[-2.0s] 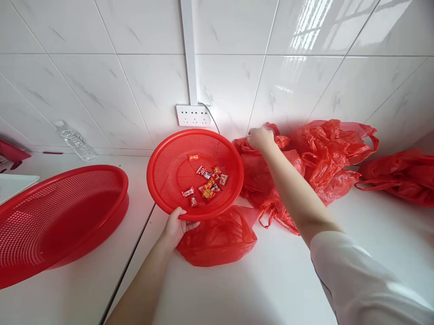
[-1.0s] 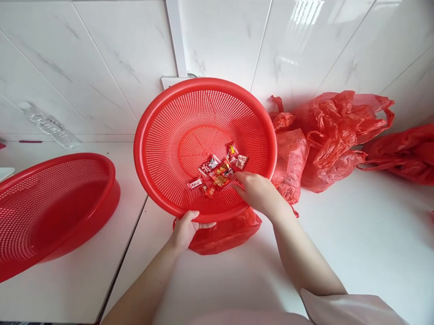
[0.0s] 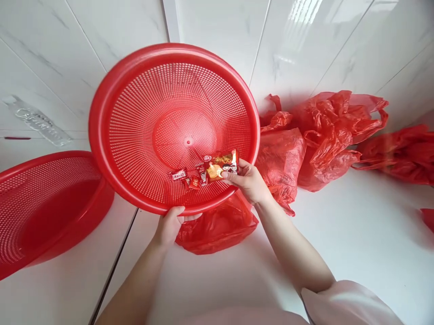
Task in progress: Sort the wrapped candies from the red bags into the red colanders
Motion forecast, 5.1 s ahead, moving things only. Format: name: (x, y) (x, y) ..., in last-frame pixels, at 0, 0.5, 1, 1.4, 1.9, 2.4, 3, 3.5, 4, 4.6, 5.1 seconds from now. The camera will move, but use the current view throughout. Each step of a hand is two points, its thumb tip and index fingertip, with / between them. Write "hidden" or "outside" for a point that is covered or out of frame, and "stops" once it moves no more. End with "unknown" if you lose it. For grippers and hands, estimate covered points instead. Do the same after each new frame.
red plastic colander: (176, 132) (159, 134) (158, 134) (161, 135) (165, 135) (173, 136) (203, 145) (193, 147) stops
gold and red snack packet: (221, 166) (226, 170) (228, 172) (227, 169) (223, 189) (209, 227) stops
white and red patterned packet: (208, 165) (208, 165) (208, 165) (208, 165) (208, 165) (208, 165) (219, 182) (222, 176) (225, 174) (231, 166) (235, 164)
left hand: (186, 204)/(187, 188) (175, 197)/(174, 181) (173, 198)/(176, 184) (174, 197)/(178, 187) (175, 197)/(179, 185) (180, 200)/(182, 184) (196, 212)/(203, 200) (190, 207)/(196, 195) stops
right hand: (224, 175)/(224, 164) (226, 178)/(224, 164) (234, 165)/(227, 167) (237, 158)/(224, 162) (227, 176)/(219, 186) (223, 193)/(224, 195) (223, 183)/(226, 179) (230, 167)/(226, 170) (230, 169)/(227, 168) (231, 165)/(229, 164) (240, 161)/(235, 158)

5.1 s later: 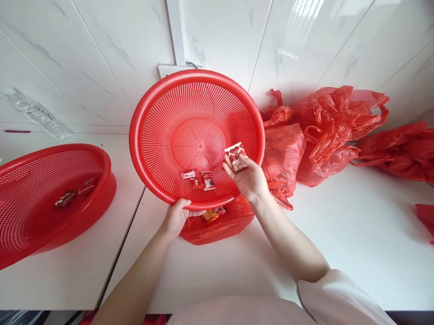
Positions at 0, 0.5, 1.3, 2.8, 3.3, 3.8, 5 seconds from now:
red plastic colander: (197, 140) (194, 139) (186, 136) (195, 135) (185, 133) (196, 135) (193, 132)
white and red patterned packet: (237, 157) (236, 152) (222, 164) (224, 213) stops
small red and yellow candy: hidden hidden hidden (217, 178) (220, 190) hidden hidden
dark red and white packet: (207, 181) (207, 181) (207, 181) (207, 181) (207, 181) (213, 181) (228, 163)
left hand: (193, 200)/(198, 190) (191, 198)/(194, 185) (187, 197)/(190, 184) (192, 201)/(196, 187) (187, 197)/(190, 188) (196, 201)/(199, 189) (191, 199)/(194, 183)
right hand: (241, 155)/(236, 152) (256, 149)/(234, 142) (226, 172)/(225, 151) (223, 175)/(215, 168) (222, 186)/(219, 179) (213, 180)/(216, 174) (222, 174)/(217, 163)

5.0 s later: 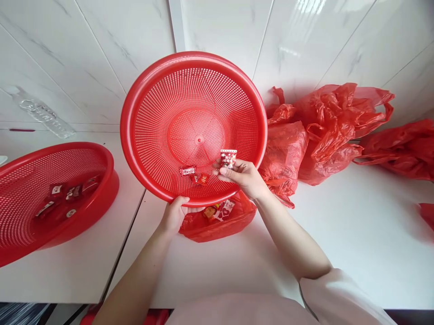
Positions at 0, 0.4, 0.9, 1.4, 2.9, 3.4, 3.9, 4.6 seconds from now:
red plastic colander: (194, 130) (194, 131) (207, 137) (186, 129) (200, 127) (190, 129) (195, 131) (185, 135)
dark red and white packet: (228, 160) (227, 160) (213, 224) stops
small red and orange candy: (203, 179) (203, 179) (207, 182) (213, 187) hidden hidden hidden hidden
small red candy with white label: (188, 171) (188, 171) (188, 171) (188, 171) (196, 177) (212, 176) (220, 162) (215, 189)
left hand: (191, 196)/(194, 180) (191, 196)/(195, 182) (199, 200)/(204, 187) (188, 194)/(192, 180) (196, 200)/(201, 187) (192, 197)/(196, 183) (192, 198)/(196, 183) (186, 194)/(191, 188)
right hand: (223, 171)/(218, 161) (228, 166)/(222, 157) (210, 188)/(208, 179) (215, 187)/(205, 182) (208, 189)/(198, 175) (212, 182)/(208, 178) (230, 160)/(214, 157) (220, 208)/(205, 200)

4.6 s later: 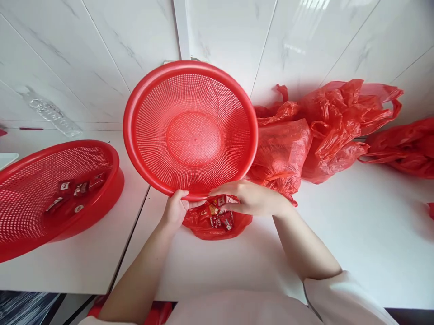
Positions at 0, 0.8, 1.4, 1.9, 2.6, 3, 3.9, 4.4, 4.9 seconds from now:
red plastic colander: (191, 131) (202, 112) (173, 107) outside (3, 229) (16, 228) stops
red plastic colander: (53, 196) (53, 196) (148, 163) (194, 148) stops
red plastic bag: (217, 220) (217, 220) (217, 220) (217, 220) (217, 220) (217, 220) (217, 196) (215, 202) (231, 201)
small red candy with white label: (219, 186) (214, 212) (214, 212) (214, 212) (214, 212) (214, 212) (214, 212) (214, 212) hidden
left hand: (190, 190)/(195, 184) (140, 178)/(120, 167) unknown
right hand: (224, 204)/(210, 195) (243, 162)/(248, 151) (241, 170)/(246, 159) (126, 251)/(121, 233) (105, 224)/(105, 191) (169, 256)/(166, 258) (283, 171)/(287, 174) (272, 214)/(267, 197) (251, 189)/(244, 183)

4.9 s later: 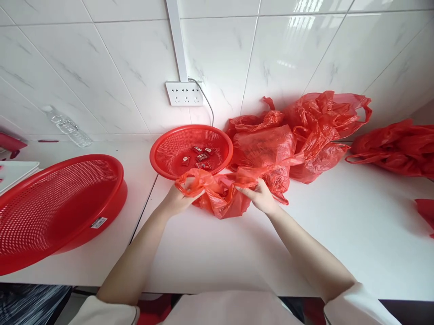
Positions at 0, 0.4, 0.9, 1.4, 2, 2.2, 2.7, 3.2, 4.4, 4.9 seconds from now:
red plastic bag: (221, 195) (217, 188) (221, 187) (221, 186) (218, 198) (220, 197) (221, 184) (215, 205) (211, 200) (215, 200)
left hand: (205, 190)/(204, 191) (190, 155)/(195, 172) (210, 187)/(213, 172) (219, 190)/(222, 186) (202, 169)/(211, 184) (202, 170)/(199, 181) (236, 222)/(235, 221) (221, 184)/(216, 218) (214, 182)/(226, 187) (210, 179)/(220, 168)
right hand: (238, 185)/(233, 181) (245, 148)/(239, 162) (241, 189)/(232, 180) (222, 188)/(222, 186) (236, 211)/(226, 193) (240, 174)/(231, 177) (213, 210)/(220, 206) (236, 189)/(225, 186) (223, 195)/(213, 176) (220, 195)/(213, 185)

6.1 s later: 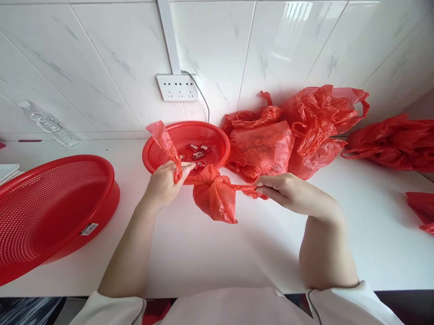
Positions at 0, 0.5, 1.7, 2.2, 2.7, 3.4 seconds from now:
red plastic bag: (215, 195) (220, 197) (405, 184) stops
crumpled red plastic bag: (317, 107) (317, 107) (317, 107) (320, 108) (384, 115) (239, 213)
left hand: (191, 170)/(198, 165) (201, 183)/(206, 178) (194, 175)/(200, 170) (193, 177)/(200, 171) (195, 177)/(199, 170) (235, 225)/(235, 179)
right hand: (260, 191)/(260, 199) (219, 200)/(222, 188) (319, 133)/(331, 125) (307, 121)/(337, 94) outside/(392, 171) (256, 191)/(237, 188)

